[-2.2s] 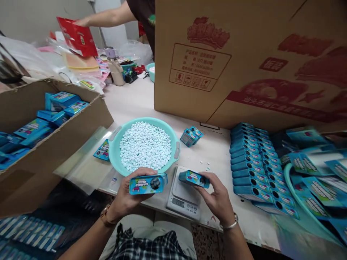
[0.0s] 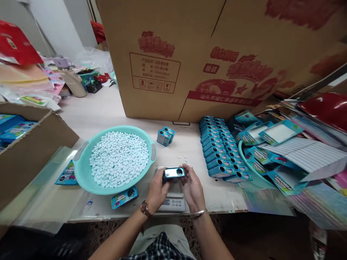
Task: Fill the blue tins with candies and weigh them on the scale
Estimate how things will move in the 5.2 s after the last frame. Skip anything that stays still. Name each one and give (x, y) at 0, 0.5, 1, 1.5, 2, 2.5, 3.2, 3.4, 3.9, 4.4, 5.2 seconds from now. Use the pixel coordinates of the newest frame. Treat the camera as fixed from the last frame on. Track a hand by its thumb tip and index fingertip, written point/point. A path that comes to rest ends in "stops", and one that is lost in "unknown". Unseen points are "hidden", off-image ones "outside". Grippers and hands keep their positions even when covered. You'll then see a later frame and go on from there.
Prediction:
blue candy tin: (175, 173) (182, 177) (183, 181) (175, 178) stops
small handful of candies: hidden hidden (191, 178) (203, 179) (208, 193) (198, 178) hidden hidden hidden (198, 175) (198, 173)
left hand: (170, 181)/(170, 168) (175, 181)/(187, 172) (173, 185)/(178, 175) (170, 186)/(166, 168) (161, 194)/(154, 174) (173, 189)/(170, 167) (180, 183)/(176, 170) (173, 186)/(168, 167) (157, 183)/(162, 175) (172, 185)/(178, 179) (172, 181)/(174, 175)
right hand: (192, 168)/(185, 166) (180, 167)/(179, 170) (195, 165)/(196, 168) (203, 173)/(205, 169) (207, 179)/(210, 179) (202, 160)/(201, 163) (197, 157)/(195, 159) (213, 161)/(211, 163) (218, 179)/(219, 180) (200, 169)/(202, 166) (189, 166)/(190, 163)

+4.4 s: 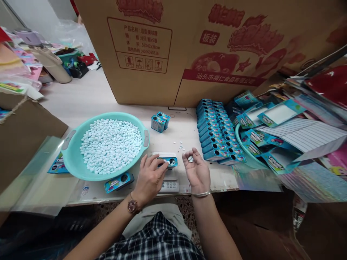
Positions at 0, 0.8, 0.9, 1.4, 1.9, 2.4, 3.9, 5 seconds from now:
blue candy tin: (169, 162) (168, 164) (168, 164) (166, 163) (167, 163) (167, 163) (157, 132) (162, 116)
blue candy tin: (158, 123) (158, 123) (158, 123) (158, 123) (158, 123) (158, 123) (158, 121) (162, 111)
blue candy tin: (164, 119) (164, 119) (164, 119) (164, 119) (164, 119) (164, 119) (163, 117) (165, 107)
left hand: (164, 170)/(170, 164) (163, 167)/(166, 160) (162, 167)/(166, 160) (158, 165)/(160, 156) (159, 167)/(162, 158) (163, 167)/(164, 156) (154, 130)/(157, 128) (163, 121)/(160, 117)
right hand: (192, 154)/(195, 150) (180, 151)/(182, 147) (183, 151)/(185, 147) (192, 151)/(195, 147) (182, 153)/(185, 147) (184, 154)/(186, 147) (165, 118)/(167, 117) (162, 107)/(166, 109)

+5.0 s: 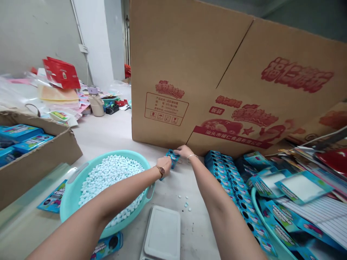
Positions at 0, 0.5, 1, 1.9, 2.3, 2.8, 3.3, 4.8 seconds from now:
blue candy tin: (172, 162) (170, 169) (170, 165) stops
blue candy tin: (107, 246) (107, 246) (107, 246) (106, 252) (128, 259) (159, 234) (165, 225) (162, 226)
few loose candies: (186, 204) (186, 204) (186, 204) hidden hidden hidden (202, 211) hidden
left hand: (172, 168)/(170, 162) (177, 165)/(174, 165) (158, 177)/(160, 170) outside/(107, 246) outside/(128, 246) (162, 242)/(159, 226) (167, 234)/(165, 220) (123, 257)/(122, 237)
right hand: (173, 153)/(177, 155) (176, 173)/(176, 179) (197, 185)/(196, 188) (183, 204)/(187, 194) (178, 194)/(181, 193) (185, 196)/(187, 203) (201, 194)/(203, 207) (103, 208)/(107, 189)

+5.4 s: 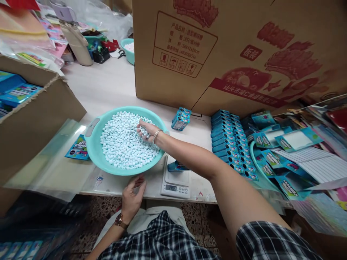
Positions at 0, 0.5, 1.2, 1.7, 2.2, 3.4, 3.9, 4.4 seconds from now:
blue candy tin: (177, 167) (177, 167) (186, 165) (187, 166) (189, 167) (189, 167) (189, 167) (195, 165)
handful of pale blue candies: (144, 131) (180, 122) (204, 160) (213, 159) (225, 163) (212, 163) (221, 169) hidden
left hand: (145, 183)/(143, 177) (162, 188)/(162, 175) (191, 169)/(192, 160) (191, 173)/(190, 157) (185, 165)/(188, 155) (216, 155)/(214, 153) (184, 165)/(183, 156) (191, 167)/(194, 162)
right hand: (141, 115)/(139, 125) (179, 105)/(176, 115) (220, 147)/(210, 151) (219, 146)/(218, 152) (232, 151)/(232, 156) (215, 154)/(217, 155) (226, 159)/(227, 163) unknown

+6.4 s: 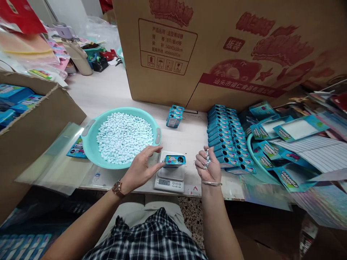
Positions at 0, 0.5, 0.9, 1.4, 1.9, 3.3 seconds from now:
blue candy tin: (175, 160) (174, 161) (180, 138) (176, 123) (154, 130) (154, 130)
blue candy tin: (76, 148) (76, 148) (76, 148) (76, 148) (76, 148) (43, 148)
handful of pale blue candies: (207, 160) (198, 161) (212, 163) (207, 157) hidden hidden
left hand: (164, 163)/(164, 148) (170, 167)/(171, 152) (177, 141)/(180, 136) (176, 123)/(177, 109) (61, 152)/(42, 145) outside
right hand: (211, 146)/(206, 148) (195, 150)/(191, 150) (213, 151)/(207, 151) (205, 147)/(201, 148) (124, 134)/(129, 136) (13, 143)/(11, 131)

